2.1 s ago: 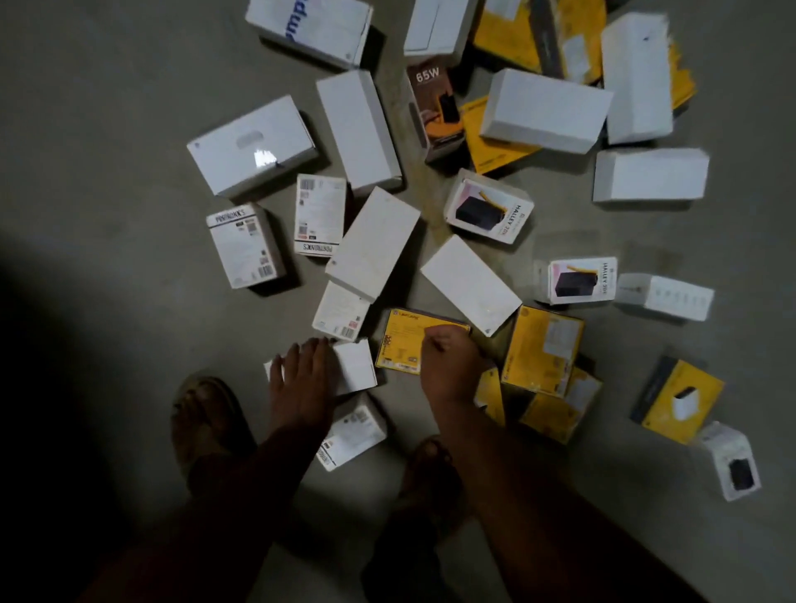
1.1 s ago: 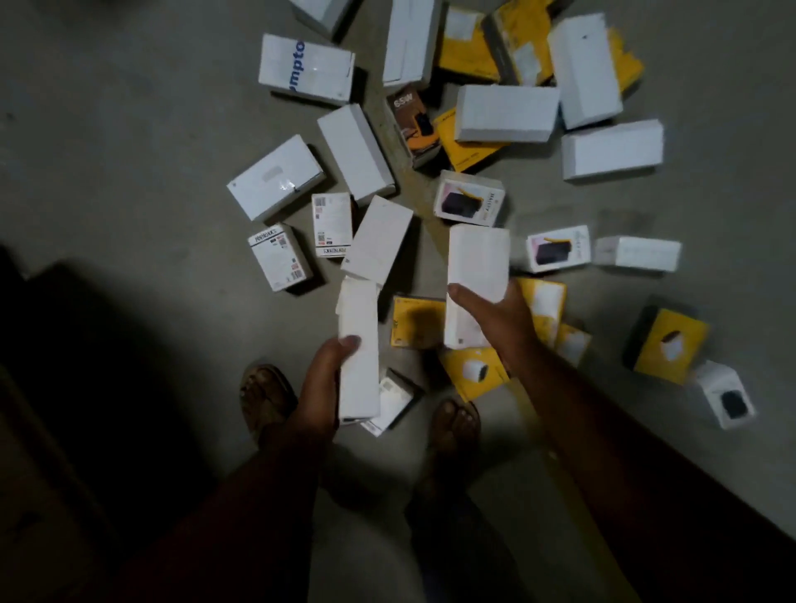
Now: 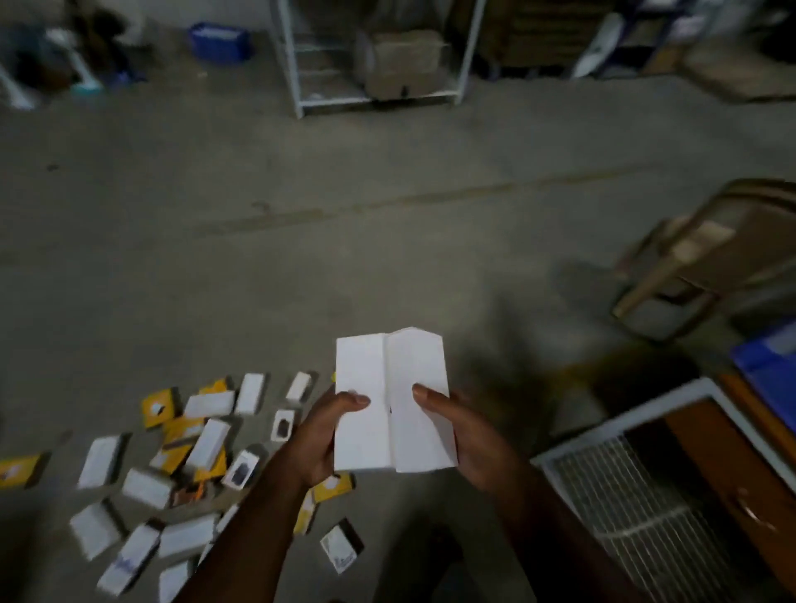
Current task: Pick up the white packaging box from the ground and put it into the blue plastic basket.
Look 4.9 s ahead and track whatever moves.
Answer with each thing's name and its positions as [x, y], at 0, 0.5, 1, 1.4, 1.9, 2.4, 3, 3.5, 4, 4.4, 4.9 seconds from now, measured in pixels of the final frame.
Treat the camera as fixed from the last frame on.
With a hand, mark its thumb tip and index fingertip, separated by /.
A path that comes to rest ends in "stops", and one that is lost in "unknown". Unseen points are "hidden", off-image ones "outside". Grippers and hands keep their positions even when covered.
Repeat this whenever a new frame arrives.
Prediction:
white box with blue 'Cro' tape: [362, 402] outside outside outside outside outside outside outside stops
white rectangular box: [420, 400] outside outside outside outside outside outside outside stops
left hand: [368, 405]/[373, 394] outside outside outside outside outside outside outside outside [652, 327]/[666, 313] [350, 576]/[353, 559]
right hand: [411, 397]/[406, 385] outside outside outside outside outside outside outside outside [766, 310]/[765, 303] [388, 506]/[378, 513]

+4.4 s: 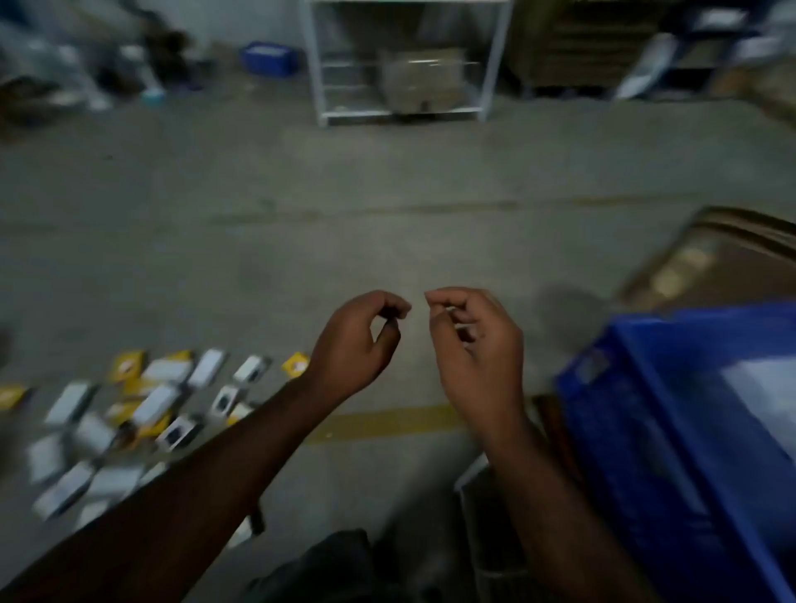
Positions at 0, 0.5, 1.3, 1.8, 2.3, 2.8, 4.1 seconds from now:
white box with clear tape: [93, 513] [93, 513] [93, 513] [93, 513] [92, 523] [51, 480] [292, 371]
white rectangular box: [116, 481] [116, 481] [116, 481] [116, 481] [113, 476] [84, 447] [300, 414]
left hand: [387, 322]/[404, 310] [75, 494]/[80, 480] outside [85, 512]/[84, 505] [103, 530]/[82, 534] [62, 471]/[52, 492] [290, 373]/[316, 354]
right hand: [441, 311]/[428, 301] [106, 437]/[91, 440] [9, 418]/outside [101, 474]/[102, 471] [125, 491]/[134, 460] [87, 460]/[104, 447] [293, 429]/[366, 401]

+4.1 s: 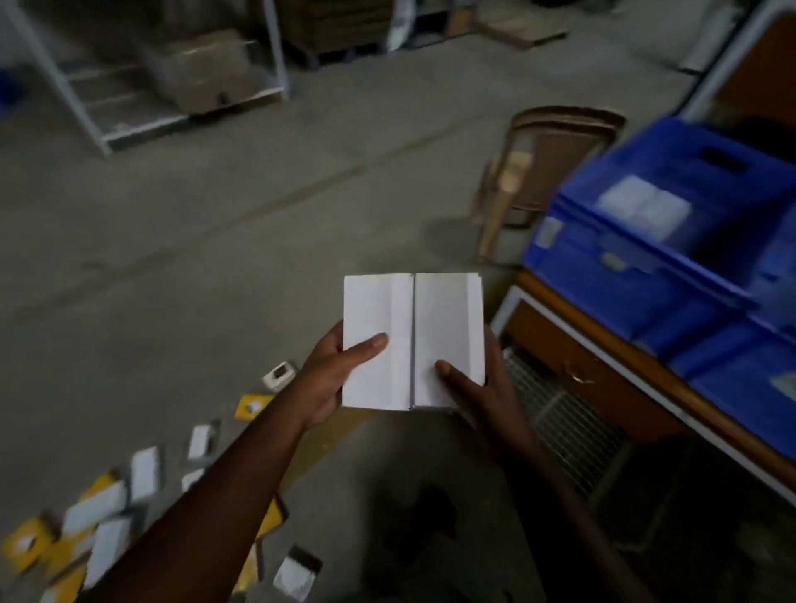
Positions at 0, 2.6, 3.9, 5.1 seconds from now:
white box with clear tape: [378, 341] [584, 229] [623, 183] hidden
white rectangular box: [448, 339] [619, 250] hidden hidden
left hand: [383, 340]/[380, 321] [576, 236]/[593, 214] [592, 159]/[595, 145] outside
right hand: [437, 362]/[466, 314] [615, 258]/[619, 246] [626, 168]/[617, 162] [72, 566]/[61, 573]

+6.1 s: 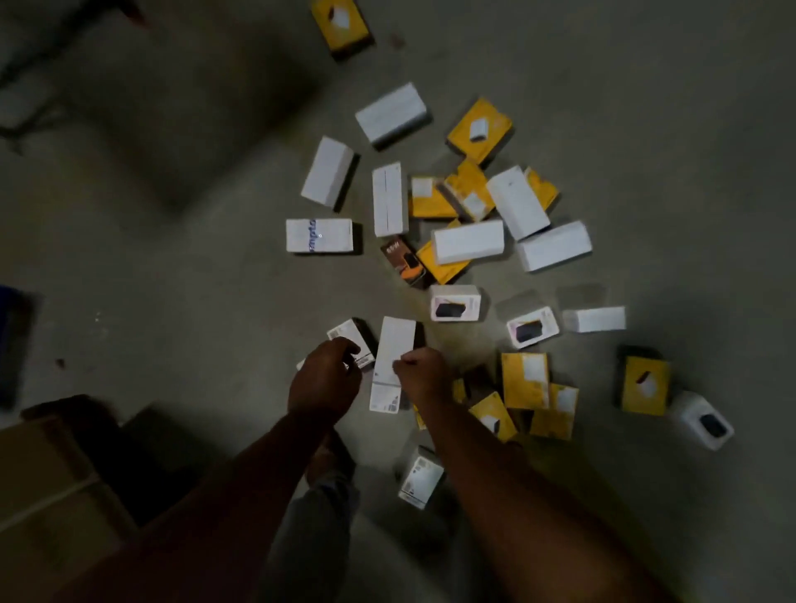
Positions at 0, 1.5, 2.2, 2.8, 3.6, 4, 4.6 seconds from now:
white box with blue 'mpto' tape: [320, 235] [362, 286] hidden hidden hidden hidden hidden
white rectangular box: [394, 351] [413, 323] hidden hidden hidden hidden hidden
left hand: [353, 368]/[357, 352] [369, 303]/[350, 249] unknown
right hand: [393, 367]/[398, 365] [402, 322]/[415, 315] unknown

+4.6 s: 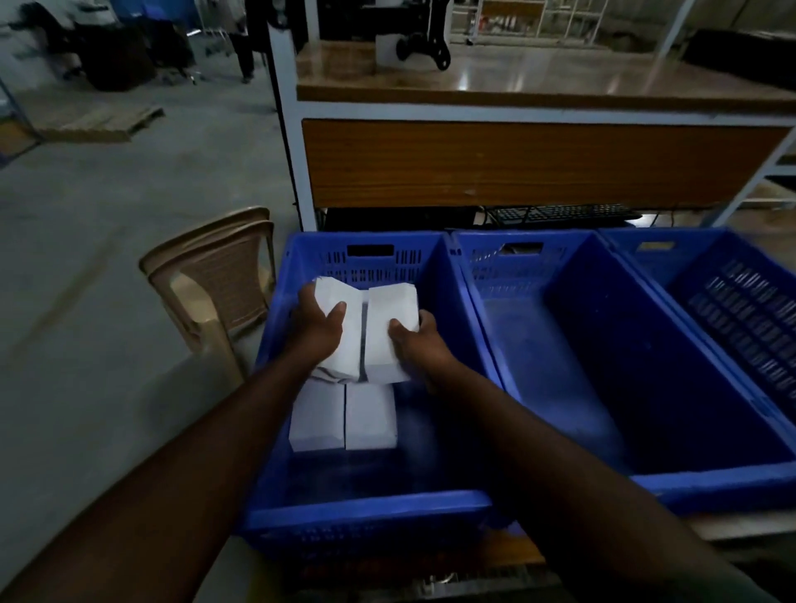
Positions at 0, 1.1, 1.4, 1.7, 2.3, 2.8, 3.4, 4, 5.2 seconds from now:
white box with blue 'mpto' tape: [338, 328] [327, 321] [327, 315] stops
white rectangular box: [391, 332] [370, 315] [368, 312] stops
left hand: [343, 303]/[314, 284] [345, 357]/[326, 305] [330, 342]/[335, 296] [334, 321]/[334, 298] [327, 302]/[330, 280] [203, 527]/[216, 489] unknown
right hand: [392, 322]/[410, 314] [345, 346]/[360, 322] [364, 344]/[363, 313] [371, 339]/[358, 308] [361, 309]/[356, 297] [282, 481]/[254, 480] unknown

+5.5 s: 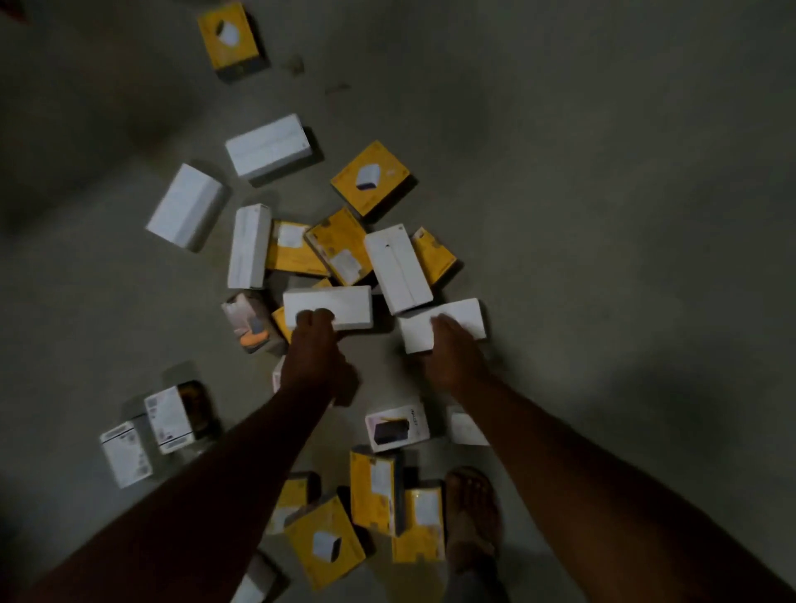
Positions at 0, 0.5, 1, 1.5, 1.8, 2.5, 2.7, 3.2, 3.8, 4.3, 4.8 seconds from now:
white rectangular box: [328, 308] [334, 327] [408, 523] hidden hidden hidden hidden hidden hidden hidden hidden
white rectangular box: [443, 326] [445, 348] [626, 555] hidden hidden hidden hidden hidden hidden hidden hidden
left hand: [336, 364]/[329, 326] [346, 343]/[335, 299] [475, 550]/[439, 446] unknown
right hand: [427, 360]/[436, 321] [445, 380]/[464, 335] outside/[635, 548] unknown

